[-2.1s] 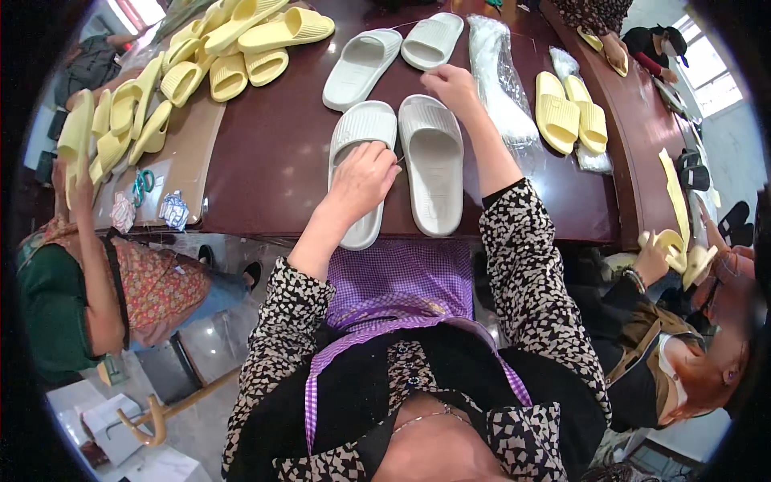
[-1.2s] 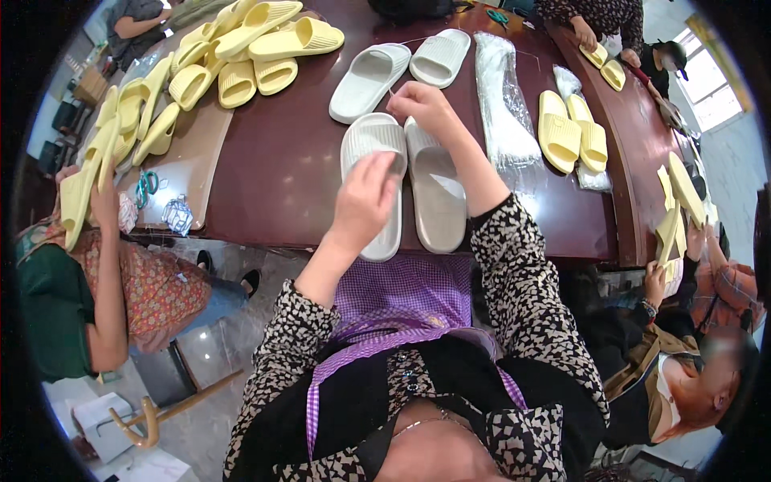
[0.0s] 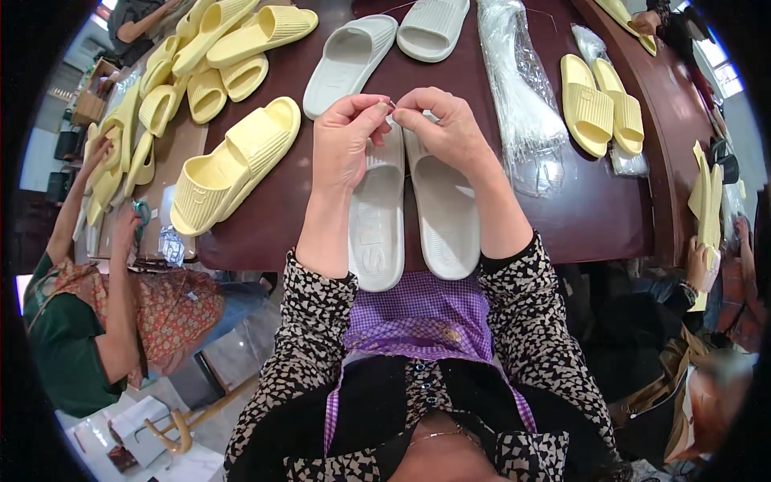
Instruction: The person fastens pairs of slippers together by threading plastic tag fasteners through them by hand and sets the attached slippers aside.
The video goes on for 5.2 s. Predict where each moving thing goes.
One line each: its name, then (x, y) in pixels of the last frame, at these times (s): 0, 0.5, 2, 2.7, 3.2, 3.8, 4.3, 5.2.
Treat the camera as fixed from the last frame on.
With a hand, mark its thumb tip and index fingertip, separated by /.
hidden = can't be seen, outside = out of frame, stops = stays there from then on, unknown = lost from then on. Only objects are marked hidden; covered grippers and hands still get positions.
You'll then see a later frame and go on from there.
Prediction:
light gray slipper: (376, 207) (376, 207) (376, 207) (384, 196) (663, 118) stops
light gray slipper: (443, 201) (443, 201) (443, 201) (453, 172) (683, 160) stops
yellow slipper: (217, 183) (217, 183) (217, 183) (222, 171) (253, 174) (339, 211) (380, 189) (381, 193)
yellow slipper: (258, 142) (258, 142) (258, 142) (260, 136) (303, 125) (460, 182) stops
left hand: (380, 105)/(384, 99) (387, 109)/(389, 104) (331, 129)/(323, 114) (183, 205)/(181, 196) (199, 223)/(207, 200) (256, 229)/(259, 205) (371, 125)/(369, 109) (458, 219)/(464, 205)
right hand: (401, 116)/(401, 114) (401, 118)/(403, 114) (448, 105)/(449, 97) (427, 159)/(445, 161) (689, 100)/(687, 90) (511, 138)/(500, 121) (482, 91)/(482, 77) (520, 197)/(523, 197)

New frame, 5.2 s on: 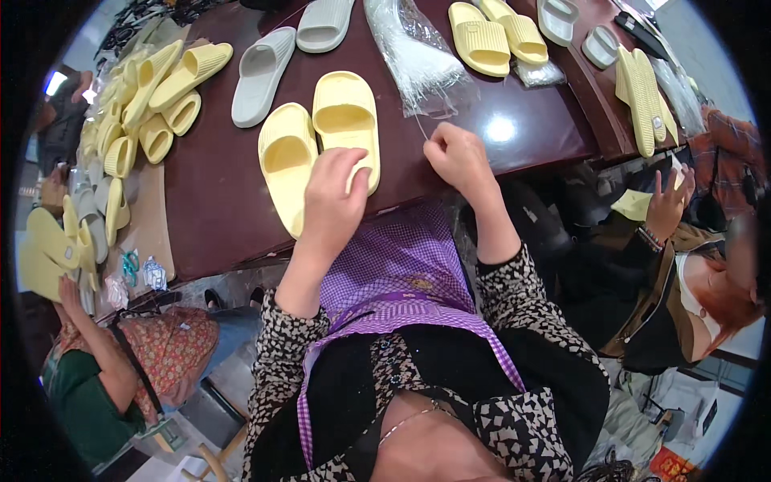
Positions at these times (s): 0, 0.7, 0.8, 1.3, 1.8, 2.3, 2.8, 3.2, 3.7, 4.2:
thin plastic tag fastener: (422, 128) (409, 123) (408, 129) (330, 228) (332, 207) (366, 187) (375, 202) (367, 163) (355, 116) (343, 107)
left hand: (362, 171)/(362, 155) (391, 137)/(394, 133) (387, 143)/(391, 140) (278, 257)/(278, 255) (317, 212)/(321, 200) (334, 239)/(334, 233) (351, 247)/(350, 237) (358, 200)/(355, 200) (344, 150)/(341, 158) (344, 154)/(344, 154)
right hand: (433, 139)/(438, 139) (432, 94)/(423, 90) (427, 82)/(417, 71) (425, 86)/(414, 70) (345, 173)/(338, 169) (388, 118)/(383, 125) (386, 150)/(389, 151) (372, 129)/(382, 129) (371, 88)/(374, 85) (343, 76)/(358, 72)

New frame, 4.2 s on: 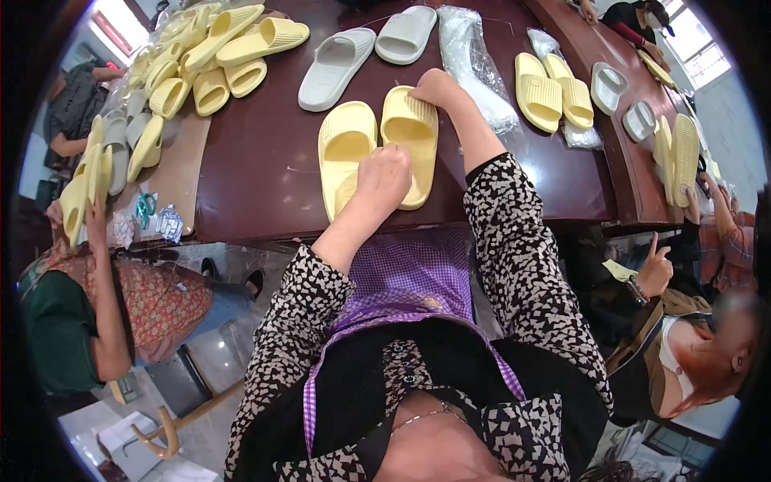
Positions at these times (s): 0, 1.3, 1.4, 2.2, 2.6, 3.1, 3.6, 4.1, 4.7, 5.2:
thin plastic tag fastener: (405, 120) (419, 78) (419, 79) (413, 82) (376, 151) (377, 153) (378, 151) (367, 88) (377, 89) (374, 89)
left hand: (399, 163)/(399, 162) (394, 184)/(388, 187) (396, 185)/(392, 186) (356, 158)/(359, 152) (361, 157)/(364, 150) (361, 157)/(363, 148) (362, 157)/(363, 151) (343, 137)/(345, 126) (376, 96)/(377, 97) (366, 91)/(370, 91)
right hand: (409, 92)/(422, 93) (429, 91)/(431, 85) (428, 92)/(430, 85) (420, 96)/(423, 90) (354, 93)/(350, 89) (373, 100)/(371, 97) (353, 107)/(349, 105) (382, 86)/(380, 82) (389, 86)/(389, 80) (388, 95)/(386, 92)

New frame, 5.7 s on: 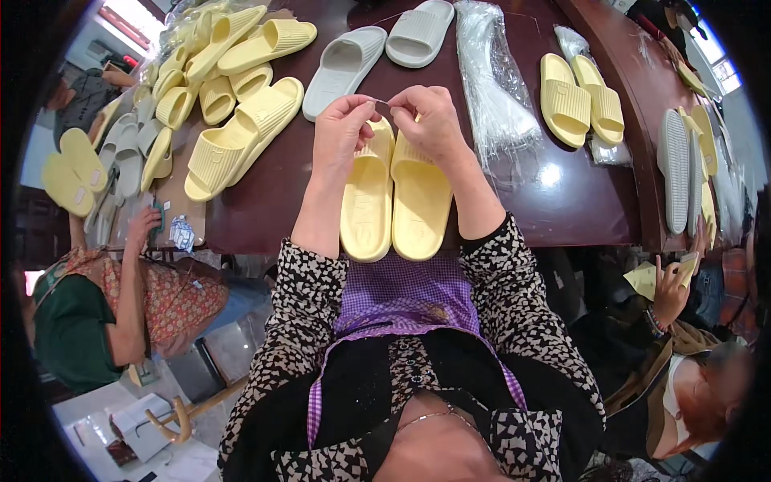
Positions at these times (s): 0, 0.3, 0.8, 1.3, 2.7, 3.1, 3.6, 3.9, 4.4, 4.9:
yellow slipper: (367, 193) (367, 193) (367, 193) (367, 193) (502, 82) (625, 87) (625, 87) (625, 87) (625, 87) hidden
yellow slipper: (422, 190) (422, 190) (422, 190) (422, 190) (576, 114) (642, 62) (642, 62) (642, 62) hidden hidden
yellow slipper: (224, 154) (224, 154) (224, 154) (224, 154) (228, 154) (280, 149) (293, 199) (320, 192) (353, 185) (353, 185)
yellow slipper: (269, 113) (269, 113) (269, 113) (269, 113) (274, 110) (354, 107) (431, 156) (431, 183) (430, 176) (430, 176)
left hand: (371, 104)/(372, 103) (373, 104)/(374, 103) (371, 109)/(372, 107) (373, 112)/(376, 108) (202, 192)/(208, 182) (239, 199)/(250, 183) (229, 222)/(229, 203) (276, 175)/(275, 149) (331, 187)/(331, 166) (368, 214)/(371, 200)
right hand: (398, 110)/(395, 107) (397, 110)/(396, 106) (395, 109)/(392, 106) (391, 108)/(390, 107) (540, 89)/(548, 94) (509, 82)/(504, 69) (490, 120)/(480, 107) (454, 99)/(446, 91) (508, 145)/(510, 142) (496, 182)/(504, 172)

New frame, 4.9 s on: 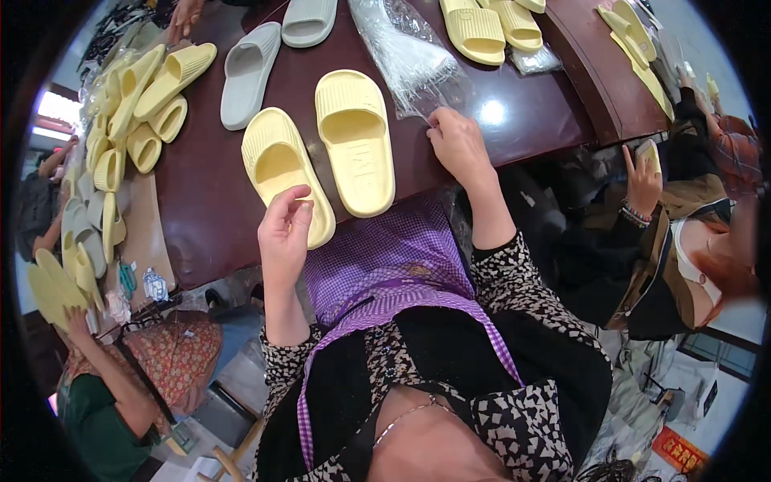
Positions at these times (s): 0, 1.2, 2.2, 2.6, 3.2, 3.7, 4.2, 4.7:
thin plastic tag fastener: (425, 120) (398, 132) (306, 208) (323, 212) (372, 225) (383, 205) (346, 146) (347, 122)
left hand: (308, 205)/(307, 190) (389, 153)/(394, 148) (265, 229)/(264, 225) (306, 201)/(309, 194) (355, 254)/(352, 240) (366, 233)/(364, 230) (332, 168)/(328, 172) (326, 160)/(325, 170)
right hand: (429, 129)/(435, 117) (409, 79)/(404, 62) (351, 168)/(344, 156) (338, 217)/(337, 218) (393, 177)/(401, 177) (400, 176)/(411, 175) (362, 129)/(372, 130) (368, 70)/(381, 70)

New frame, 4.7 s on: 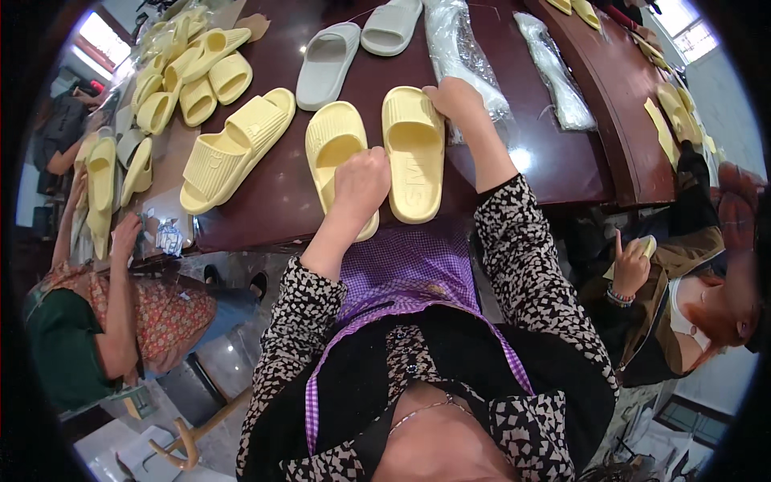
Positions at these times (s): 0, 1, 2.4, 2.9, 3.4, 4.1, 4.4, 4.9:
thin plastic tag fastener: (406, 130) (389, 149) (351, 86) (360, 96) (362, 96) (363, 109) (363, 109) (348, 102)
left hand: (381, 158)/(377, 167) (381, 167)/(383, 152) (345, 83)/(346, 81) (351, 95)/(352, 92) (355, 96)/(355, 93) (332, 104)/(331, 96) (252, 186)/(240, 179) (189, 214)/(198, 208)
right hand: (433, 90)/(443, 94) (339, 100)/(339, 98) (366, 100)/(366, 97) (371, 96)/(370, 93) (372, 97)/(372, 95) (395, 81)/(394, 80) (408, 150)/(407, 141) (373, 150)/(388, 158)

